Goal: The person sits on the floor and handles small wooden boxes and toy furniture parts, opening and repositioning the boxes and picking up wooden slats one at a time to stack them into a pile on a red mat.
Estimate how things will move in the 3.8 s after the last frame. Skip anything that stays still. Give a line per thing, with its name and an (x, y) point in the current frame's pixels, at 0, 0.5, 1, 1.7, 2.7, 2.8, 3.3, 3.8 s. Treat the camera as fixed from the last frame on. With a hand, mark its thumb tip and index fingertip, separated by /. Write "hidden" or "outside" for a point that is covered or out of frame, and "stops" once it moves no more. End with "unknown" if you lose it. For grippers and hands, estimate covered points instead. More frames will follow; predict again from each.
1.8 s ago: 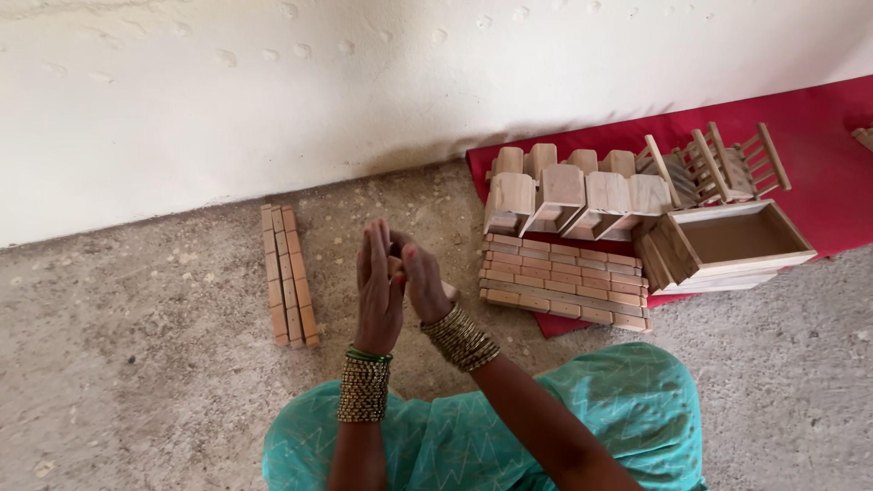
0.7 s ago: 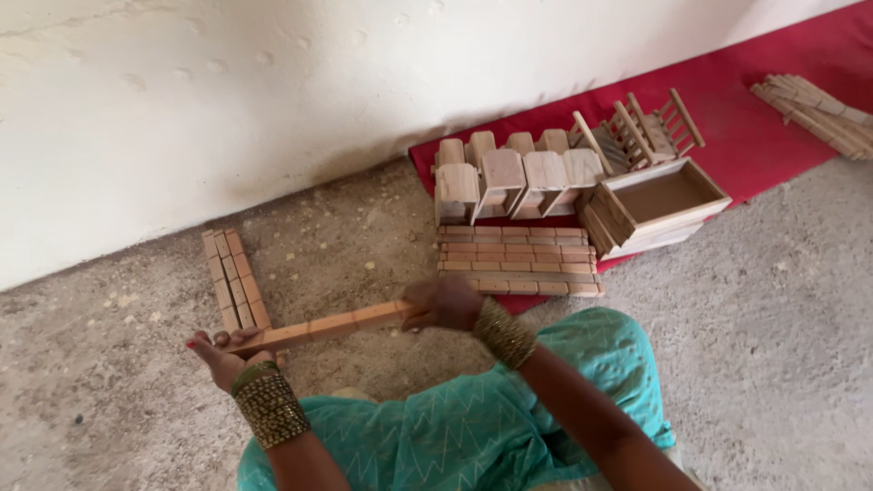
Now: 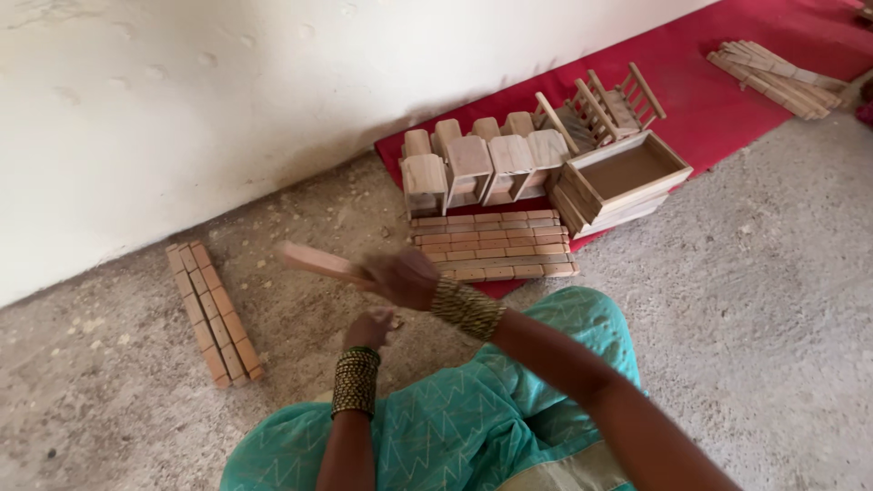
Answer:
notched wooden slat: (357, 274) (499, 284) (501, 278) stops
notched wooden slat: (226, 310) (226, 310) (229, 296) (277, 225) (438, 205) (399, 212) (356, 292) (418, 273)
left hand: (394, 299)/(391, 306) (294, 317)/(242, 333) (273, 338)/(235, 350) (295, 258)/(308, 256) (459, 304)/(456, 296) (442, 296)/(435, 284) (260, 272)/(256, 266) (325, 268)/(335, 277)
right hand: (361, 287)/(372, 277) (471, 282)/(478, 281) (475, 280)/(475, 278) (440, 249)/(428, 267) (417, 263)/(420, 270) (406, 276)/(423, 275) (428, 310)/(435, 290) (471, 240)/(476, 254)

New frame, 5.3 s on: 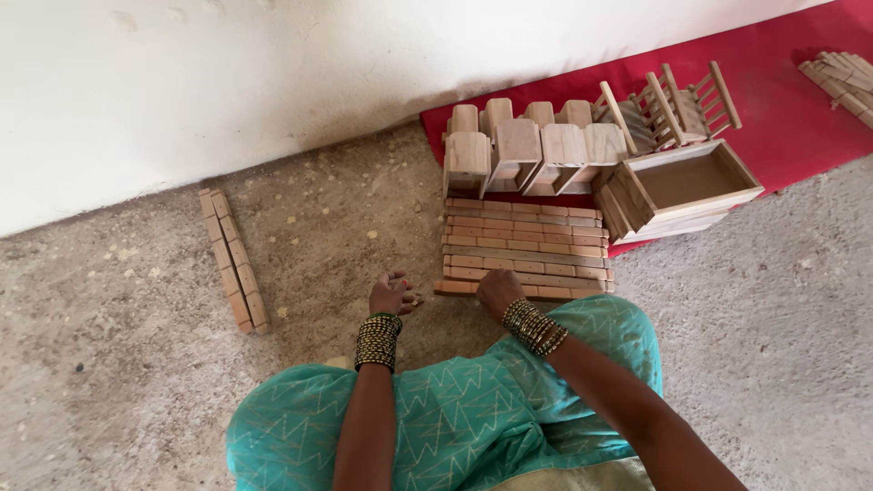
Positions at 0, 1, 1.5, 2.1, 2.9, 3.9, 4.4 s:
notched wooden slat: (225, 262) (225, 262) (223, 251) (218, 253) (351, 244) (336, 276) (463, 183)
left hand: (407, 273)/(405, 269) (354, 268)/(335, 261) (277, 284)/(246, 294) (250, 249)/(220, 258) (332, 233)/(351, 215) (206, 263)/(220, 258) (342, 229)/(366, 227)
right hand: (491, 291)/(497, 290) (488, 282)/(493, 283) (479, 271)/(480, 268) (466, 273)/(475, 271) (364, 247)/(358, 231) (417, 282)/(429, 275) (553, 99)/(549, 108)

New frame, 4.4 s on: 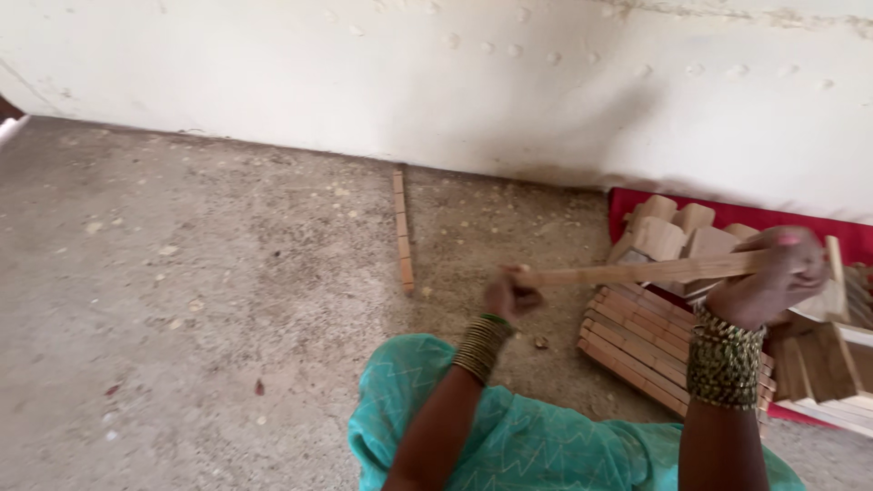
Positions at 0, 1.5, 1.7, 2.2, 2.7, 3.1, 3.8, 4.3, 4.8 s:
notched wooden slat: (648, 271) (541, 281) (541, 280) (653, 343) (674, 341) stops
notched wooden slat: (402, 230) (402, 230) (402, 230) (402, 230) (411, 225) (408, 229) (531, 314) (526, 292) (464, 297)
left hand: (504, 258)/(525, 266) (542, 265)/(540, 254) (561, 295)/(569, 293) (503, 294)/(490, 277) (409, 270)/(383, 254) (413, 266)/(387, 267) (499, 259)/(498, 251) (515, 270)/(515, 250) (366, 248)/(375, 247)
right hand: (783, 237)/(770, 243) (609, 307)/(607, 300) (540, 313)/(554, 294) (610, 313)/(612, 310) (646, 306)/(649, 307) (648, 318)/(651, 312) (585, 318)/(574, 315) (502, 306)/(508, 298) (535, 329)/(545, 333)

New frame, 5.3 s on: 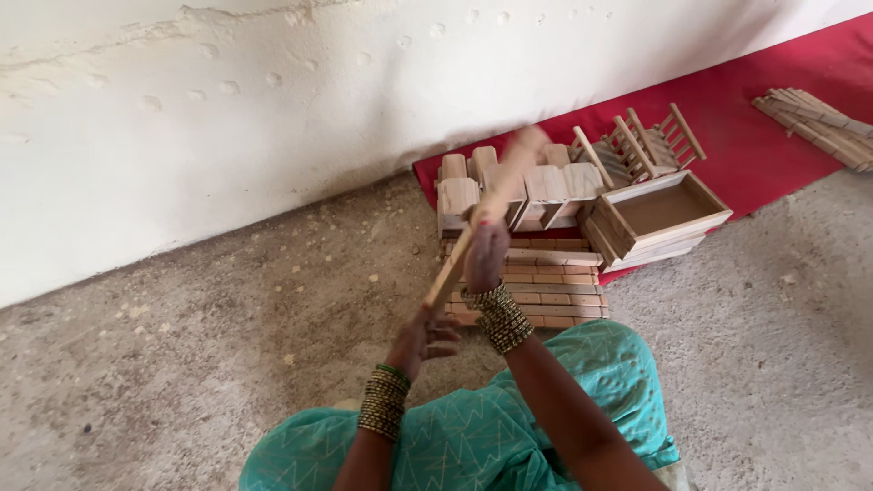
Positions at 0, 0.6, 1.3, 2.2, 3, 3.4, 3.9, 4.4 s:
notched wooden slat: (480, 222) (518, 278) (525, 260) stops
left hand: (420, 301)/(444, 311) (423, 335)/(412, 320) (439, 312)/(439, 311) (420, 251)/(428, 234) (468, 265)/(466, 252) (479, 287)/(485, 260) (495, 330)/(499, 291) (468, 335)/(484, 304)
right hand: (486, 213)/(471, 214) (492, 282)/(495, 267) (470, 278)/(468, 277) (485, 264)/(478, 264) (474, 273)/(468, 268) (488, 272)/(479, 267) (500, 268)/(489, 268) (592, 261)/(589, 260)

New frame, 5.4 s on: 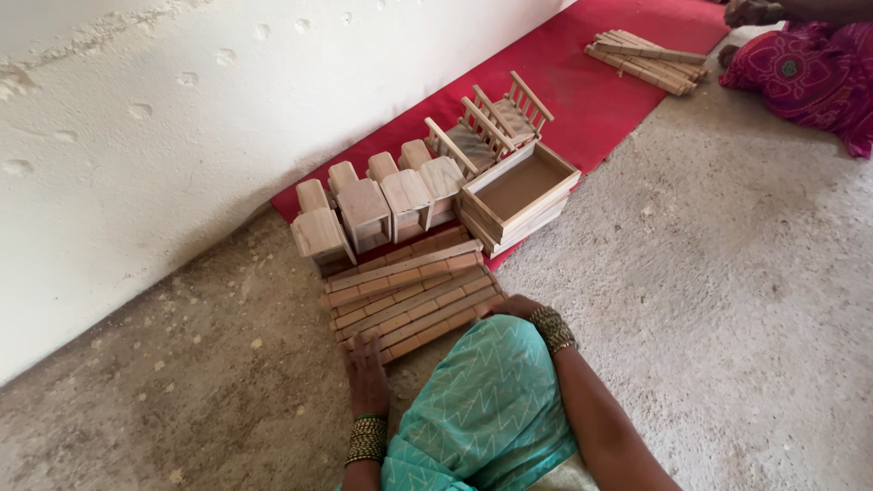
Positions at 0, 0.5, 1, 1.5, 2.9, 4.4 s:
notched wooden slat: (406, 278) (406, 278) (406, 278) (406, 278) (407, 273) (261, 399)
left hand: (381, 361)/(372, 327) (376, 359)/(365, 323) (375, 363)/(357, 325) (376, 369)/(347, 335) (355, 302)/(346, 274) (268, 367)/(257, 359)
right hand: (484, 312)/(488, 321) (473, 282)/(483, 290) (423, 277)/(414, 248) (609, 223)/(604, 207) (659, 271)/(678, 266) (385, 315)/(376, 312)

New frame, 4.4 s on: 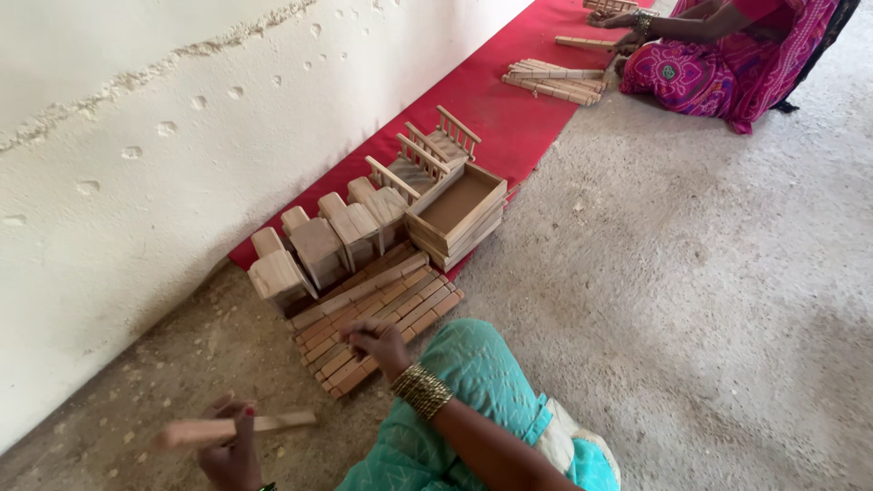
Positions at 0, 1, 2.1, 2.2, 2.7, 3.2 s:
notched wooden slat: (239, 428) (235, 409) (232, 417) (231, 419) (215, 428) (226, 441)
left hand: (244, 404)/(232, 399) (234, 405)/(221, 387) (170, 431)/(177, 408) (166, 434)/(173, 414) (174, 438)/(179, 428) (166, 453)/(185, 439)
right hand: (352, 334)/(344, 332) (267, 402)/(250, 390) (291, 405)/(277, 392) (294, 408)/(282, 396) (275, 416)/(256, 410) (270, 417)/(259, 415)

